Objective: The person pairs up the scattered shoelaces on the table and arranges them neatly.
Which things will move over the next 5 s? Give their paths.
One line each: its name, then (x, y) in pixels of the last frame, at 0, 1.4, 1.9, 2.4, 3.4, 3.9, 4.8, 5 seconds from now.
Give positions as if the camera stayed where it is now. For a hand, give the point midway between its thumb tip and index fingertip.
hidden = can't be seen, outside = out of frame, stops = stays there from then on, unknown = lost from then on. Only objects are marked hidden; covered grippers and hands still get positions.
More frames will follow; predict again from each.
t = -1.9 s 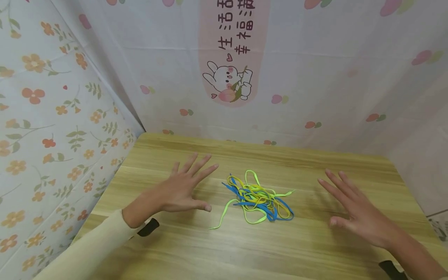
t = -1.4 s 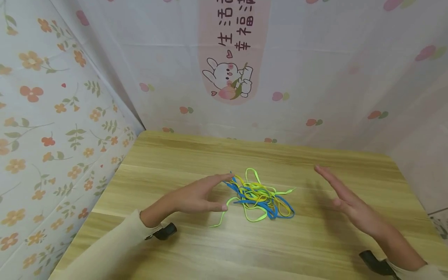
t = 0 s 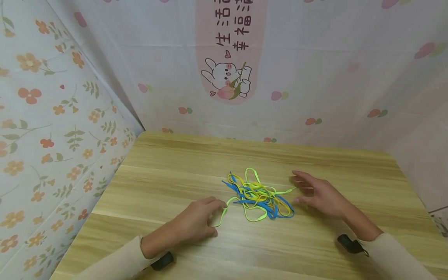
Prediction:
neon green shoelace: (257, 187) (258, 186) (260, 185) (263, 182) (271, 188) stops
left hand: (223, 221) (219, 223) (217, 221) (210, 210) (223, 190) (244, 171) (240, 168) (243, 167)
right hand: (296, 186) (294, 187) (297, 189) (303, 190) (311, 187) (313, 192) (321, 196) (320, 196)

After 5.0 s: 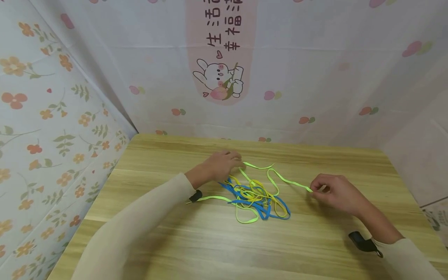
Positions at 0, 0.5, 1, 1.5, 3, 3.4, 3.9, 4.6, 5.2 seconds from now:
neon green shoelace: (268, 187) (268, 189) (267, 186) (265, 181) (260, 176) (262, 176) (264, 170) (265, 159) (265, 154)
left hand: (238, 167) (227, 170) (214, 171) (209, 171) (188, 169) (185, 169) (182, 163) (180, 154) (181, 146)
right hand: (315, 195) (320, 195) (321, 195) (325, 193) (345, 186) (351, 184) (358, 180) (358, 169) (359, 162)

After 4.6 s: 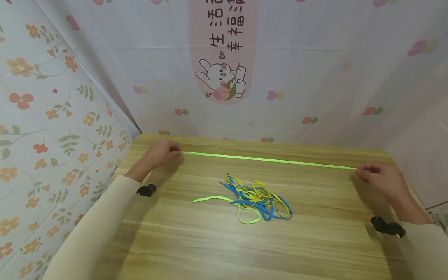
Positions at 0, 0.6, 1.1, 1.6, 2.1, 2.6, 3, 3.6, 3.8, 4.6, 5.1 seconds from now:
left hand: (183, 153) (183, 146) (185, 150) (185, 154) (184, 154) (194, 153) (193, 155) (182, 154) (180, 154) stops
right hand: (362, 170) (363, 163) (356, 165) (355, 169) (353, 168) (354, 169) (356, 171) (354, 169) (352, 169) (353, 168) (356, 171)

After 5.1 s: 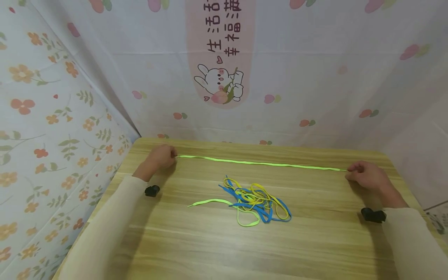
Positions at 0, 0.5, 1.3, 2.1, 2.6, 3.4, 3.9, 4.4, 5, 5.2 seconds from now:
left hand: (177, 158) (179, 160) (199, 177) (207, 189) (209, 192) (207, 202) (205, 206) (205, 212) (221, 227) (225, 231)
right hand: (354, 172) (355, 174) (333, 187) (304, 201) (297, 203) (282, 209) (275, 211) (267, 213) (245, 221) (237, 227)

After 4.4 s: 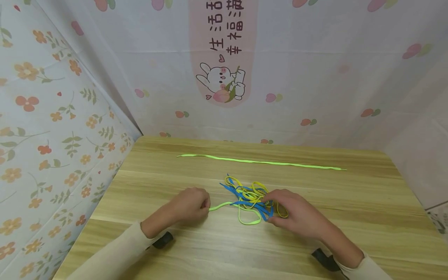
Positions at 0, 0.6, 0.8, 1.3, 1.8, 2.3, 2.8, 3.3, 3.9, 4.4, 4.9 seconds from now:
neon green shoelace: (239, 215) (242, 217) (242, 219) (241, 223) (248, 216) (256, 211) (263, 206) (266, 204) (269, 198) (268, 196) (267, 193)
left hand: (206, 210) (222, 225) (226, 228) (219, 224) (212, 216) (208, 211) (204, 205) (194, 199) (182, 192) (180, 189) (179, 186)
right hand: (268, 212) (247, 219) (238, 225) (245, 229) (261, 223) (277, 219) (296, 215) (313, 216) (335, 211) (350, 206) (363, 201)

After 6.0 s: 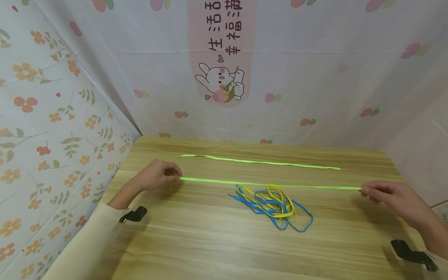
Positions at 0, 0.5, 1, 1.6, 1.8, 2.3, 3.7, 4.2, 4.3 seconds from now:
neon green shoelace: (268, 185) (267, 179) (266, 175) (264, 172) (262, 171) (261, 171) (259, 166) stops
left hand: (181, 179) (179, 174) (180, 168) (181, 165) (181, 165) (182, 165) (182, 161) stops
right hand: (367, 188) (364, 182) (360, 179) (354, 175) (351, 175) (347, 174) (345, 171) stops

